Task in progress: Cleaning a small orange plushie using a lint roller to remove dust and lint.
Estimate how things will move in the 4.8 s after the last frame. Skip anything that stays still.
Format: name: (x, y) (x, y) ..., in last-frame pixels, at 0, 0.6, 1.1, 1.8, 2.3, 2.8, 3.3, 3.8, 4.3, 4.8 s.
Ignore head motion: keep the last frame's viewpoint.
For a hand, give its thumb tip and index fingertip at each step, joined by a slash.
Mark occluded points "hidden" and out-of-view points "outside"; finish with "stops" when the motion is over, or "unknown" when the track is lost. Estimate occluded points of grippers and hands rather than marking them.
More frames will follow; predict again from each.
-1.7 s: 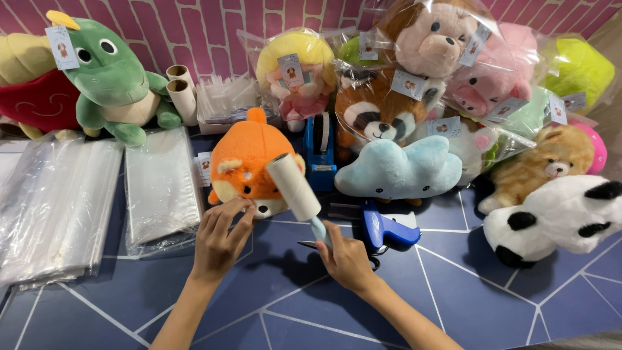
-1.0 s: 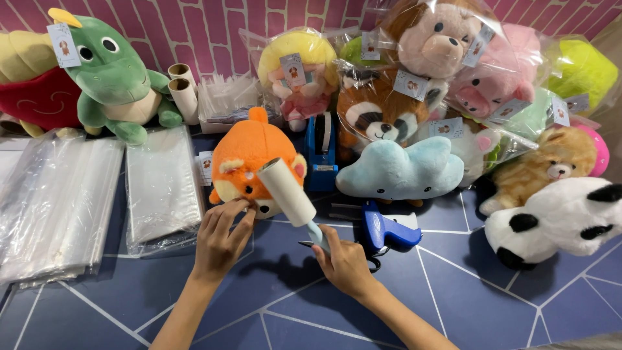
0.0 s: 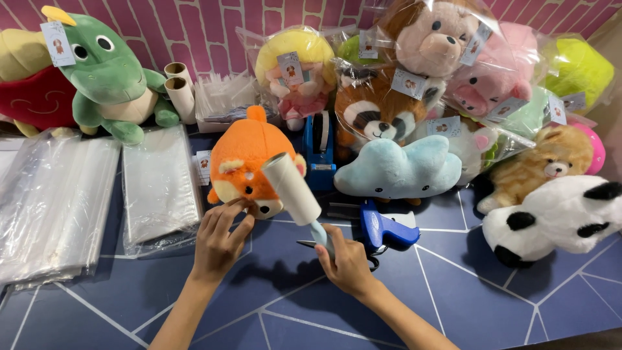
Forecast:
lint roller with light blue handle: (298, 198) (316, 186) (318, 185) (286, 205) (291, 202) (302, 194) (306, 190) (318, 184) (319, 183) (312, 189)
right hand: (319, 244)/(322, 228) (324, 237)/(329, 221) (327, 236)/(331, 220) (310, 249)/(315, 231) (313, 245)/(319, 227) (319, 238)/(325, 222) (321, 238)/(326, 222) (325, 235)/(331, 220) (327, 233)/(332, 218) (323, 240)/(327, 228)

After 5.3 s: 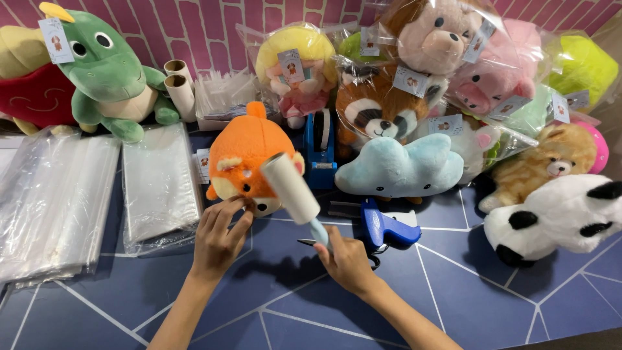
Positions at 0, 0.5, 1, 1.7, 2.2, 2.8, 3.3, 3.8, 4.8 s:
orange dog plushie: (253, 160) (254, 159) (253, 159) (252, 160) (254, 160) (254, 162) (251, 162) (249, 168) (238, 171)
lint roller with light blue handle: (297, 198) (281, 211) (290, 202) (295, 200) (278, 212) (314, 183) (309, 188) (302, 193) (297, 201)
left hand: (250, 208)/(251, 212) (247, 208)/(247, 216) (248, 206)/(250, 210) (251, 209)/(251, 213) (248, 208)/(248, 217) (250, 208)/(257, 207) (264, 221)/(243, 180) (243, 204)/(239, 189) (220, 195)/(222, 188)
right hand: (317, 245)/(322, 233) (311, 249)/(318, 235) (313, 243)/(320, 231) (314, 246)/(320, 234) (308, 251)/(316, 237) (324, 234)/(330, 224) (321, 236)/(328, 225) (318, 240)/(323, 227) (320, 248)/(322, 236)

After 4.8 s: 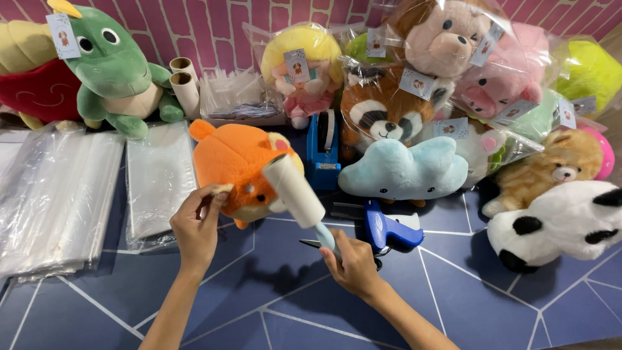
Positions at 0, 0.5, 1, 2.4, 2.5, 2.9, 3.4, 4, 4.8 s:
lint roller with light blue handle: (301, 201) (286, 217) (285, 214) (309, 190) (315, 188) (312, 189) (309, 191) (308, 194) (298, 201)
right hand: (323, 249)/(325, 237) (318, 253)/(319, 238) (315, 253)/(317, 235) (327, 240)/(328, 220) (330, 238)/(331, 218) (328, 240)/(330, 218) (328, 240)/(329, 220) (328, 241)/(329, 221) (324, 246)/(325, 227)

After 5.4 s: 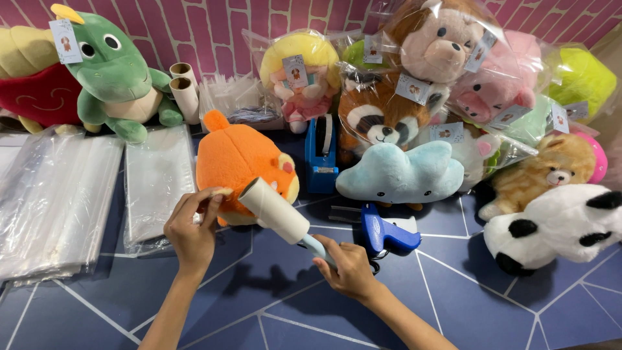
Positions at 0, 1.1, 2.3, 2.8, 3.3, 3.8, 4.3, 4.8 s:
lint roller with light blue handle: (286, 219) (313, 189) (294, 204) (309, 192) (309, 192) (306, 195) (301, 200) (290, 211)
right hand: (315, 257)/(315, 237) (328, 240)/(328, 223) (319, 248)/(320, 228) (326, 241)/(326, 223) (327, 241)/(326, 223) (324, 246)/(324, 227) (320, 250)/(320, 230) (315, 256)/(315, 235)

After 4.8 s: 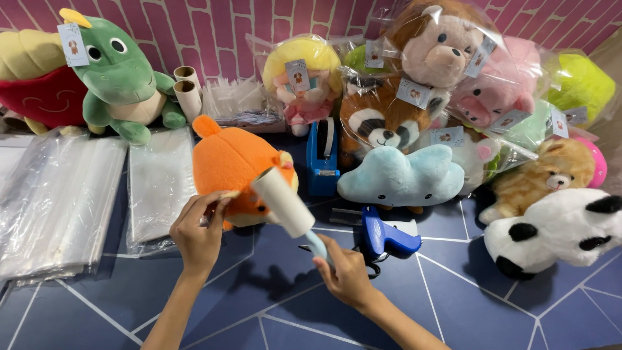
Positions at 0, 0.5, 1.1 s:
lint roller with light blue handle: (292, 213) (310, 195) (279, 222)
right hand: (316, 258)/(316, 237) (326, 244)/(325, 226) (312, 261)/(312, 240)

